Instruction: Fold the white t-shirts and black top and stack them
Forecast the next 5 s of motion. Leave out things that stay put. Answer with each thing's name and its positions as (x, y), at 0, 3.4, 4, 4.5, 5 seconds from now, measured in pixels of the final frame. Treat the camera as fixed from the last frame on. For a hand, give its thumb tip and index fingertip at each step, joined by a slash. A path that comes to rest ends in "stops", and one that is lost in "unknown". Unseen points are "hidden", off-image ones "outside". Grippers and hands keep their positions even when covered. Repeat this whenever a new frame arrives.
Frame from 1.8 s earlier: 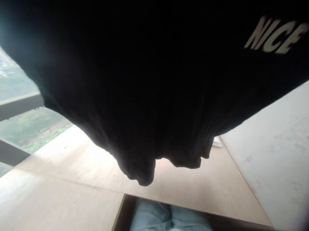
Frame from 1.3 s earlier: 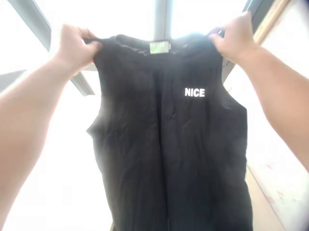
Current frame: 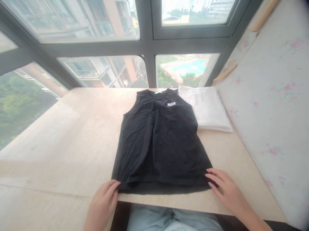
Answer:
black sleeveless top: (159, 138) (153, 143) (150, 135) (148, 130) (147, 140)
left hand: (116, 191)/(120, 184) (53, 88)/(67, 100) unknown
right hand: (212, 182)/(205, 175) (205, 60)/(204, 64) unknown

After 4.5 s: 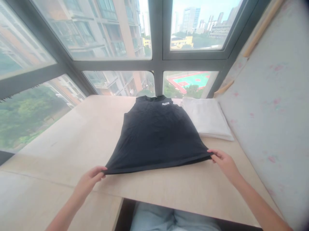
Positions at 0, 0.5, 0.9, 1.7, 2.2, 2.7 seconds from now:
black sleeveless top: (155, 133) (154, 143) (154, 145) (154, 145) (152, 147) (151, 146)
left hand: (106, 172)/(107, 170) (102, 194)/(103, 193) (99, 196)/(98, 187) (108, 181)/(106, 176) (174, 177)/(177, 171) (194, 169)/(193, 161)
right hand: (211, 155)/(208, 152) (213, 176)/(208, 171) (215, 174)/(212, 173) (188, 170)/(186, 159) (208, 170)/(208, 168) (198, 162)/(194, 160)

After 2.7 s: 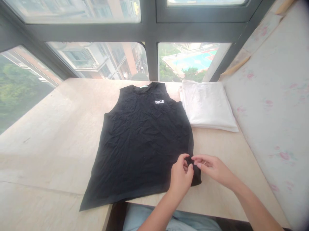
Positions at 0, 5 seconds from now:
black sleeveless top: (144, 139) (138, 144)
right hand: (197, 160)/(192, 157) (152, 82)/(153, 82)

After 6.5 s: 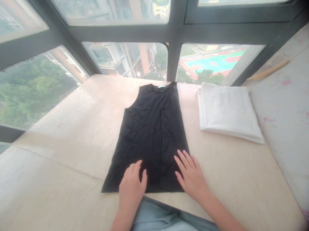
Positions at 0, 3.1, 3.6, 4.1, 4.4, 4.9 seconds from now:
black sleeveless top: (151, 136) (172, 144) (169, 142) (166, 137) (166, 135) (165, 132)
right hand: (179, 172)/(174, 157) (148, 86)/(150, 87) (148, 87)/(149, 89) (156, 109)/(156, 108) (159, 107)/(158, 105) (188, 164)/(183, 162)

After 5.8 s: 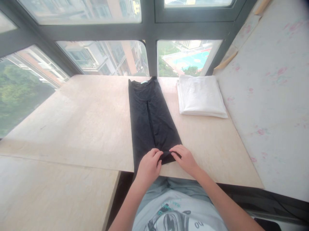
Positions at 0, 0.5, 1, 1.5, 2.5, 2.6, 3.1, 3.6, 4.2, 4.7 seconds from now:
black sleeveless top: (152, 121) (152, 121) (152, 120) (152, 120) (153, 120) (153, 120) (155, 126) (158, 131) stops
left hand: (159, 161)/(164, 154) (157, 160)/(160, 153) (156, 161)/(159, 153) (162, 156)/(165, 155) (166, 162)/(168, 159) (163, 162)/(164, 157) (146, 179)/(148, 172) (150, 182)/(152, 175) (150, 183)/(158, 172) (135, 188)/(144, 178)
right hand: (173, 153)/(169, 153) (171, 156)/(167, 154) (169, 152)/(165, 151) (178, 155)/(171, 153) (188, 157)/(182, 155) (186, 160)/(179, 156) (182, 175)/(178, 167) (189, 179)/(182, 176) (189, 175)/(183, 172) (192, 176)/(183, 173)

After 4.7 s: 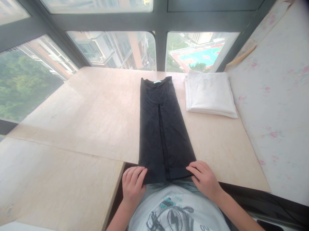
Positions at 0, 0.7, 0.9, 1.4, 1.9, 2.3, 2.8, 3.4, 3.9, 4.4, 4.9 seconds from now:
black sleeveless top: (163, 126) (165, 125) (165, 125) (164, 124) (164, 124) (164, 124) (164, 128) (163, 132) (159, 113) stops
left hand: (139, 179)/(147, 170) (142, 180)/(146, 169) (141, 181)/(146, 170) (150, 180)/(157, 172) (151, 171)/(158, 166) (147, 180)/(153, 177) (141, 185)/(150, 182) (137, 149)/(139, 146) (142, 88)/(141, 89) (140, 91)/(139, 90) (140, 91)/(140, 90)
right hand: (195, 172)/(186, 169) (164, 181)/(158, 178) (165, 181)/(161, 181) (168, 180)/(163, 181) (171, 177)/(165, 179) (170, 182)/(164, 182) (198, 178)/(191, 176) (198, 140)/(190, 138) (170, 85)/(168, 82) (171, 89)/(171, 88) (171, 88)/(170, 89)

